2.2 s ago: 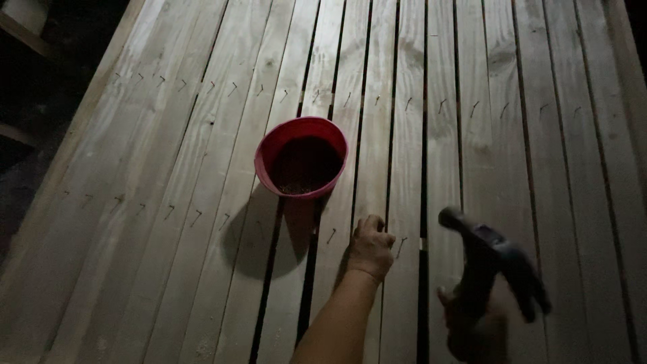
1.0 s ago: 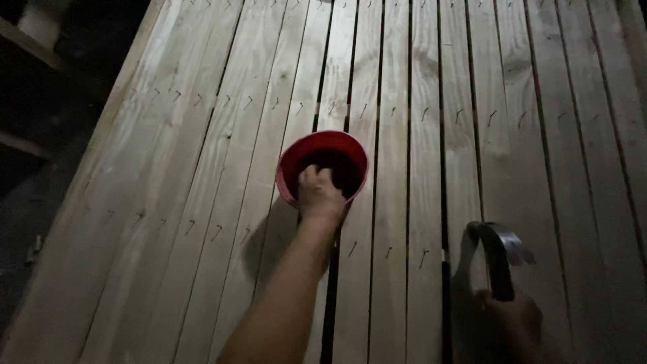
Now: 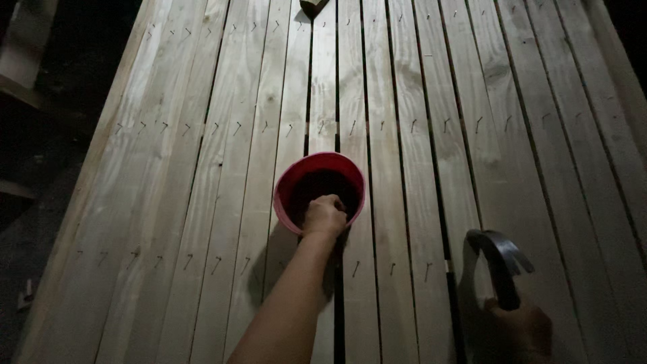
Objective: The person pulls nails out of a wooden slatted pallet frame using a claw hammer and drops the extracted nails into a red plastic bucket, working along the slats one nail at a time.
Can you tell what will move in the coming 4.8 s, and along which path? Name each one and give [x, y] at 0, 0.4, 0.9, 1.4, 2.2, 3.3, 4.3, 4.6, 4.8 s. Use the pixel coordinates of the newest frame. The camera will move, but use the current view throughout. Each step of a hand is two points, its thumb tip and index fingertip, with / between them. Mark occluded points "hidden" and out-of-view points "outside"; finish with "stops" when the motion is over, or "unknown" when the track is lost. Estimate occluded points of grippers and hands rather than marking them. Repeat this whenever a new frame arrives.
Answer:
claw hammer: [499, 268] [500, 268] [500, 269] [501, 270] [508, 267] [529, 302] [520, 294] [521, 290] [537, 283]
red plastic bucket: [320, 192] [338, 197] stops
metal nail: hidden hidden hidden hidden [438, 232] [479, 272] [475, 270] [477, 270] [477, 276]
left hand: [340, 216]/[342, 207] [357, 216]/[358, 208] [343, 210]/[345, 192] [341, 211]/[347, 199] [437, 231]/[440, 224] [479, 266]/[480, 266] [478, 265]/[474, 270] [480, 267]/[476, 264] [474, 299]/[460, 245]
right hand: [488, 297]/[503, 312] [490, 299]/[502, 309] [487, 297]/[510, 323] [483, 294]/[506, 301] [490, 297]/[507, 311] [524, 345]/[532, 331] [524, 332]/[540, 340] [523, 328]/[533, 332] [529, 318]/[543, 322]

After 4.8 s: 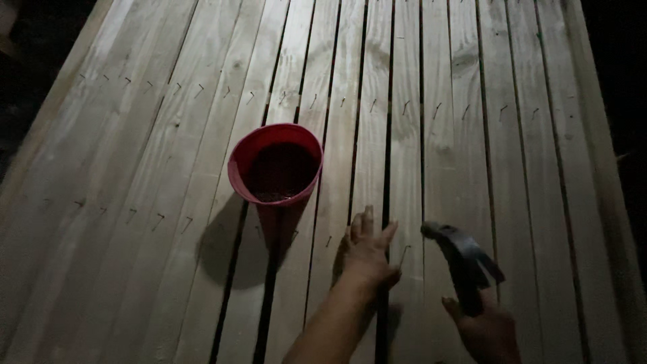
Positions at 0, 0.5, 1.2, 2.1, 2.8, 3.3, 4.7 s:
claw hammer: [462, 266] [447, 277] [451, 261] [446, 267] [470, 292] [443, 303] [448, 251]
red plastic bucket: [275, 167] [275, 167] [275, 167] [275, 167] [275, 167] [275, 167] [343, 175]
left hand: [396, 274]/[392, 223] [392, 278]/[393, 222] [390, 279]/[392, 222] [390, 274]/[394, 219] [389, 277]/[393, 222] [378, 256]/[389, 222] [369, 212]/[375, 201]
right hand: [448, 298]/[462, 304] [440, 294]/[450, 303] [439, 291]/[448, 300] [434, 301]/[446, 309] [432, 299]/[454, 281] [432, 308]/[451, 315] [423, 276]/[443, 293]

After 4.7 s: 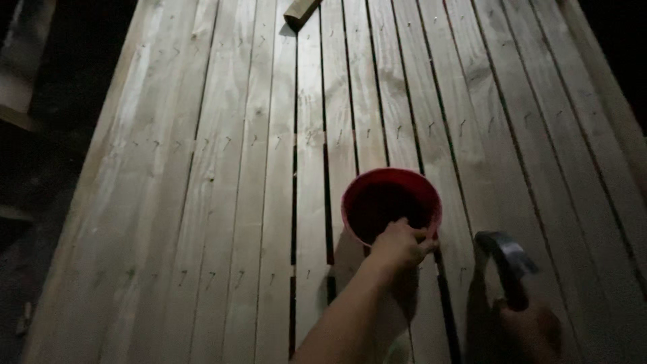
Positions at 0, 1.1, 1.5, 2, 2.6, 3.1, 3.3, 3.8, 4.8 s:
claw hammer: [506, 268] [508, 269] [508, 269] [508, 268] [507, 265] [552, 287] [557, 292] [563, 299] [561, 303]
left hand: [427, 243]/[428, 230] [415, 223]/[414, 217] [403, 206]/[406, 202] [396, 202]/[403, 193] [404, 219]/[402, 210] [418, 214]/[417, 203] [475, 229]/[471, 210] [505, 268]/[500, 265] [506, 270]/[508, 271]
right hand: [488, 297]/[510, 310] [492, 297]/[517, 314] [494, 296]/[516, 302] [486, 298]/[517, 308] [496, 304]/[514, 314] [567, 328]/[584, 337] [561, 332]/[586, 340] [563, 340]/[578, 342] [569, 340]/[577, 346]

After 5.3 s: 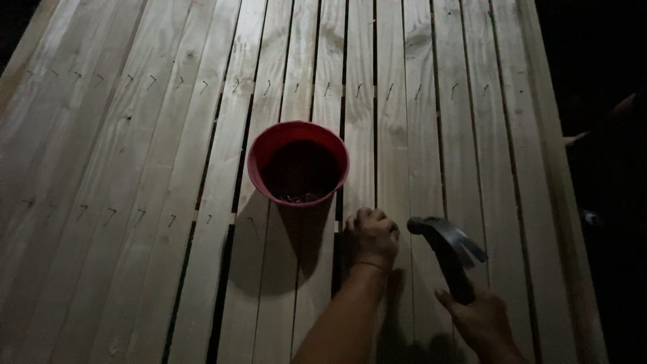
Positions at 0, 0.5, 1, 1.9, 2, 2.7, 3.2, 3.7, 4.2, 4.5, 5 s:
claw hammer: [449, 257] [435, 255] [457, 249] [427, 246] [441, 239] [458, 240] stops
left hand: [398, 231]/[398, 230] [396, 231]/[395, 232] [378, 236]/[381, 218] [378, 245]/[380, 231] [376, 246]/[383, 232] [321, 169]/[321, 174] [314, 187]/[311, 185] [310, 177]/[312, 172] [305, 166]/[314, 173] [303, 167]/[310, 160] [304, 160]/[304, 154]
right hand: [439, 293]/[456, 310] [433, 292]/[444, 300] [438, 289]/[464, 308] [423, 288]/[431, 296] [427, 282]/[442, 298] [449, 269]/[467, 285] [452, 279]/[467, 284] [449, 274]/[468, 283] [450, 274]/[466, 286] [449, 277]/[463, 288] [450, 275]/[466, 280]

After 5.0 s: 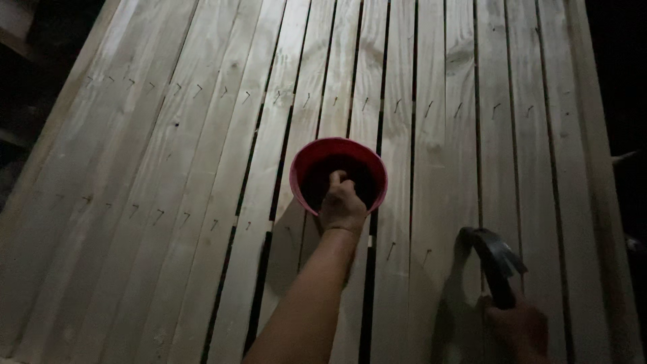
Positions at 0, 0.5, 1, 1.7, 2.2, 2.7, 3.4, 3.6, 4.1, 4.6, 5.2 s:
claw hammer: [492, 265] [493, 265] [494, 264] [495, 262] [513, 290] [514, 294] [517, 287] [524, 279] [504, 279] [543, 272] [500, 277]
metal nail: hidden hidden hidden hidden [451, 241] [459, 251] [462, 259] stops
left hand: [348, 180]/[346, 172] [348, 183]/[353, 184] [356, 193]/[360, 191] [369, 185]/[377, 173] [453, 242]/[460, 240] [463, 247]/[464, 247] [465, 253]/[469, 255] [466, 255]/[469, 256] [471, 251]/[470, 251] [456, 273]/[451, 243] [453, 272]/[452, 243]
right hand: [484, 298]/[500, 304] [482, 299]/[498, 310] [485, 300]/[498, 309] [484, 299]/[498, 313] [502, 326]/[515, 331] [510, 333]/[520, 333] [503, 323]/[527, 344] [507, 317]/[525, 330] [502, 317]/[520, 334] [512, 304]/[529, 316] [498, 318]/[512, 321]

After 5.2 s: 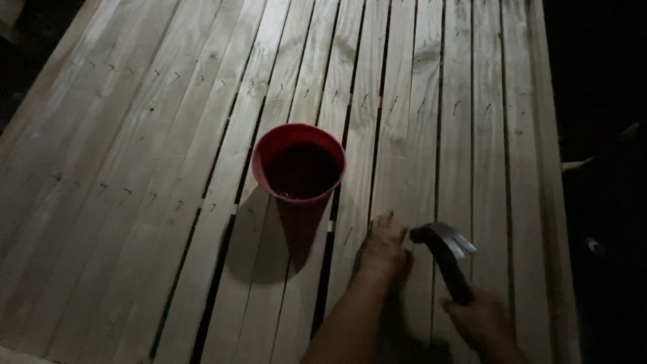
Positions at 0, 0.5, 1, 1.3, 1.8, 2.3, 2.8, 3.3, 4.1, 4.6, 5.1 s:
claw hammer: [446, 260] [454, 260] [467, 254] [466, 253] [467, 254] [467, 256] [467, 254] [469, 255] [508, 278] stops
left hand: [404, 255]/[405, 228] [408, 253]/[407, 229] [317, 169]/[322, 159] [316, 182]/[314, 166] [323, 162]/[323, 166] [319, 163]/[328, 156] [317, 164]/[324, 151] [348, 162]/[352, 153] [453, 242]/[452, 243] [457, 242]/[462, 245] [460, 244]/[462, 246]
right hand: [441, 299]/[455, 302] [446, 301]/[461, 313] [454, 287]/[459, 300] [458, 286]/[464, 298] [455, 287]/[465, 297] [453, 286]/[464, 295] [452, 287]/[463, 295] [455, 291]/[461, 296] [493, 306]/[504, 314] [494, 309]/[508, 318] [494, 312]/[506, 320]

